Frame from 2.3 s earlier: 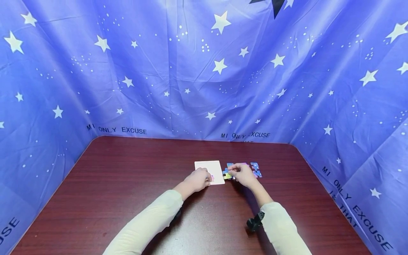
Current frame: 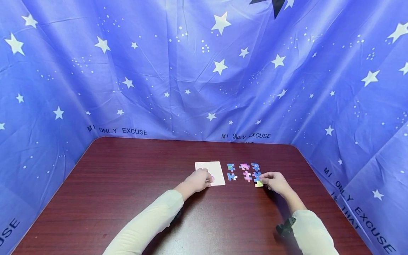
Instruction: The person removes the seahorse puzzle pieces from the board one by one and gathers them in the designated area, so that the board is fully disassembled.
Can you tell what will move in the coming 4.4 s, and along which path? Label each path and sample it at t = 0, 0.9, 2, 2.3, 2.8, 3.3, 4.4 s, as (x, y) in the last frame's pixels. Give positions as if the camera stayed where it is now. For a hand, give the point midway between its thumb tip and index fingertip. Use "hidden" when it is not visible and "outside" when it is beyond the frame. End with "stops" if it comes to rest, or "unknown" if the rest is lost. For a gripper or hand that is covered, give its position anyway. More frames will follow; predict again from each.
left hand: (214, 186) (214, 186) (214, 186) (213, 185) (210, 183) (203, 180) (203, 181)
right hand: (263, 180) (266, 183) (265, 184) (265, 184) (266, 183) (259, 178) (233, 177)

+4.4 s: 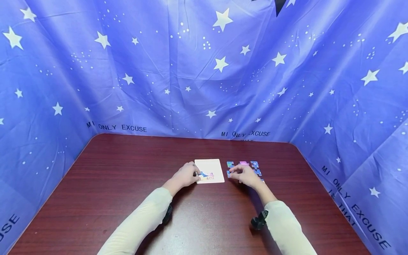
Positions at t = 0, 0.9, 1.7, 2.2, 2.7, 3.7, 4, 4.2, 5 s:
pink edge puzzle piece: (210, 176) (210, 176) (211, 176) (211, 176) (211, 176) (212, 175) (214, 174) (215, 174) (223, 176)
right hand: (233, 175) (219, 176) (215, 178) (215, 178) (215, 178) (216, 177) (219, 175) (221, 176) (228, 177)

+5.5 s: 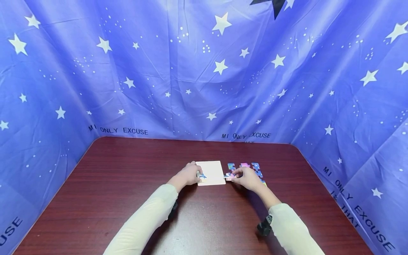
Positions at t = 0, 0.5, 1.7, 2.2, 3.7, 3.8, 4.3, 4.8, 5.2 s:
pink edge puzzle piece: (229, 177) (237, 179) (248, 183) (249, 185) stops
right hand: (235, 178) (242, 180) (254, 184) (256, 186) (256, 185) (255, 183) (248, 179) (236, 177) (226, 176)

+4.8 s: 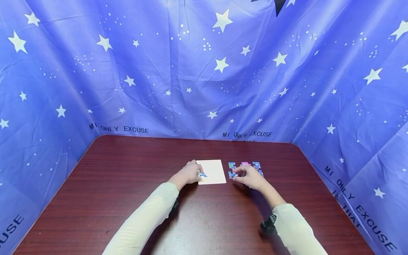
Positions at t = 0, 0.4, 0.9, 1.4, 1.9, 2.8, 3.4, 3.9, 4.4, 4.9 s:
blue and cream corner puzzle piece: (203, 176) (203, 176) (203, 176) (203, 176) (203, 176) (204, 176) (203, 176) (204, 175) (209, 174) (218, 175)
right hand: (236, 176) (227, 176) (215, 176) (209, 177) (207, 179) (208, 178) (208, 178) (208, 178) (213, 177) (223, 177)

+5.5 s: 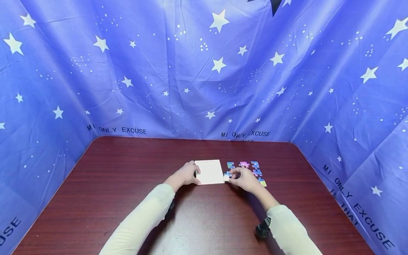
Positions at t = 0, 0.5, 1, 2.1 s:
blue and cream corner puzzle piece: (227, 176) (232, 180) (234, 184) (234, 186)
right hand: (232, 179) (237, 182) (239, 185) (239, 188)

